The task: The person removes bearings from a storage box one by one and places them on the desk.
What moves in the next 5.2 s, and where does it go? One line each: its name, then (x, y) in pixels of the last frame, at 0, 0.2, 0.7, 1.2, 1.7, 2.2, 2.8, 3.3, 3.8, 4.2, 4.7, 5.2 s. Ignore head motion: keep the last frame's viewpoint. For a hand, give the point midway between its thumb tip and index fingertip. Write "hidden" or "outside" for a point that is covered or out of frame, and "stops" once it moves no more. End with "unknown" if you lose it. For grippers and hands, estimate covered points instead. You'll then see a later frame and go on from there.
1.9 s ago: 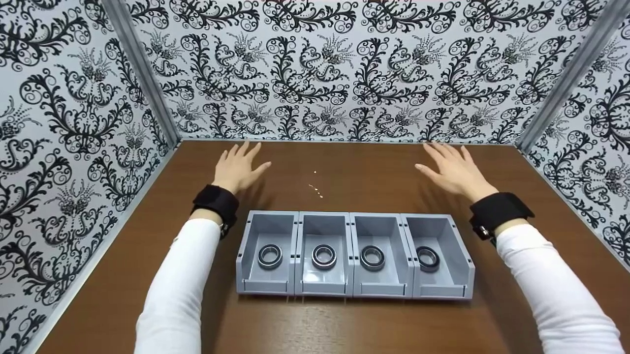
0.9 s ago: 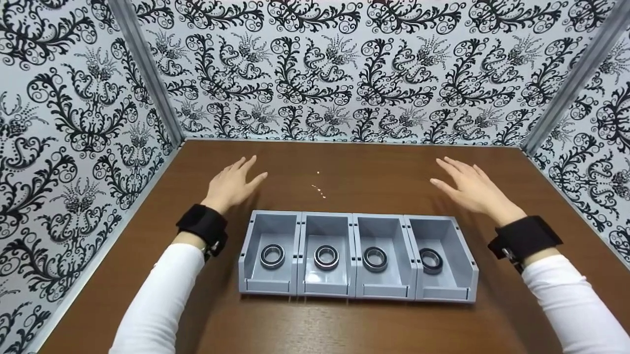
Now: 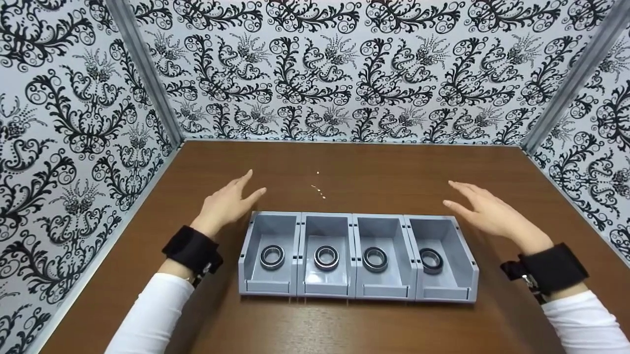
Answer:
left hand: (259, 182) (260, 189) (259, 205) (261, 224) (257, 238) (253, 243) (250, 250) (250, 251) (248, 251) (249, 251) (251, 245) (254, 239)
right hand: (449, 195) (451, 201) (458, 214) (455, 228) (454, 236) (456, 244) (460, 253) (459, 254) (463, 255) (463, 254) (465, 251) (464, 247)

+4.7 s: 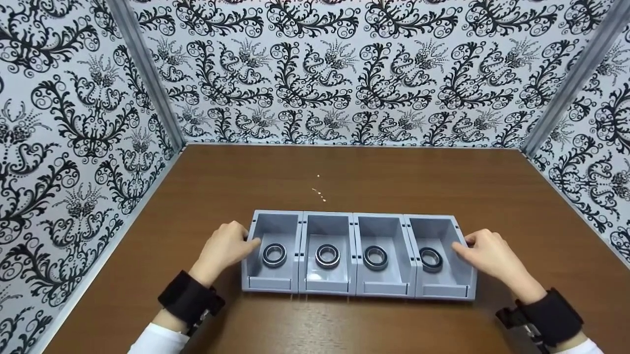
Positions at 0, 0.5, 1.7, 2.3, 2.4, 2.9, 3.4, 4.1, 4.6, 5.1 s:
gray four-compartment storage box: (356, 255) (357, 249) (357, 235) (356, 226) (356, 225) (356, 218) (355, 212) (354, 206) (353, 203) (353, 201)
left hand: (251, 247) (254, 241) (259, 230) (263, 222) (263, 221) (264, 213) (265, 206) (265, 202) (268, 199) (268, 197)
right hand: (465, 253) (464, 249) (460, 234) (457, 225) (455, 223) (451, 217) (443, 210) (440, 203) (439, 198) (438, 198)

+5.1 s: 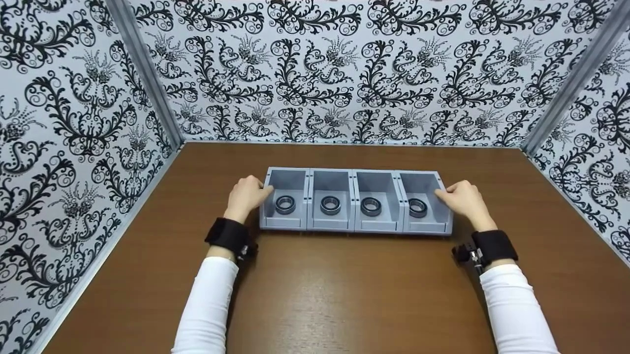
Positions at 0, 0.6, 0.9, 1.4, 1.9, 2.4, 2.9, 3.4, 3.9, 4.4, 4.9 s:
right hand: (440, 198) (440, 198) (440, 199) (441, 200) (441, 203) (442, 196) (430, 193) (419, 199) (414, 204) stops

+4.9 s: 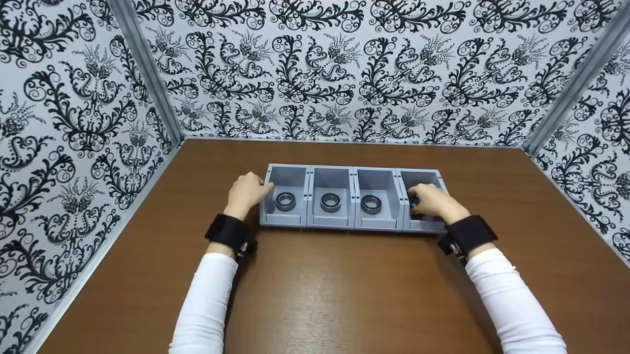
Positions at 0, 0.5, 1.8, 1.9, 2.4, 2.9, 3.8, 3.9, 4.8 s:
black and silver ring bearing: (416, 204) (416, 201) (415, 199) (415, 199) (416, 199) (417, 198) (417, 195) stops

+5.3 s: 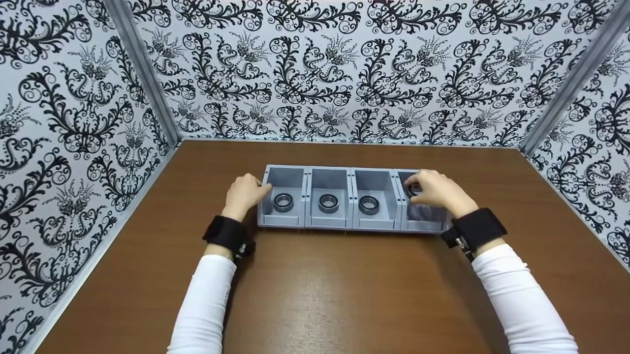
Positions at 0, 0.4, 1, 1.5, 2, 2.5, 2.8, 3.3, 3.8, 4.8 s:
black and silver ring bearing: (415, 189) (418, 188) (420, 187) (422, 186) (423, 187) (425, 189) (426, 191) (427, 196) (429, 201) (435, 215)
right hand: (411, 195) (411, 194) (413, 193) (415, 192) (416, 193) (419, 194) (421, 196) (421, 202) (423, 206) (427, 221)

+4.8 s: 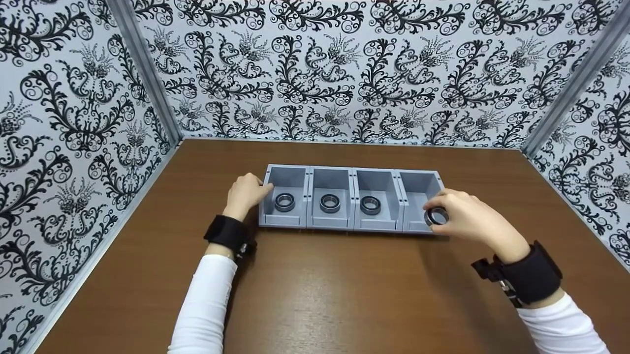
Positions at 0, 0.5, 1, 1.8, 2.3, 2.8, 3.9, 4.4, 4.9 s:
black and silver ring bearing: (437, 216) (438, 225) (440, 233) (444, 251) (444, 260) (444, 269) (441, 284) stops
right hand: (429, 221) (430, 231) (432, 237) (436, 256) (435, 267) (436, 279) (434, 294) stops

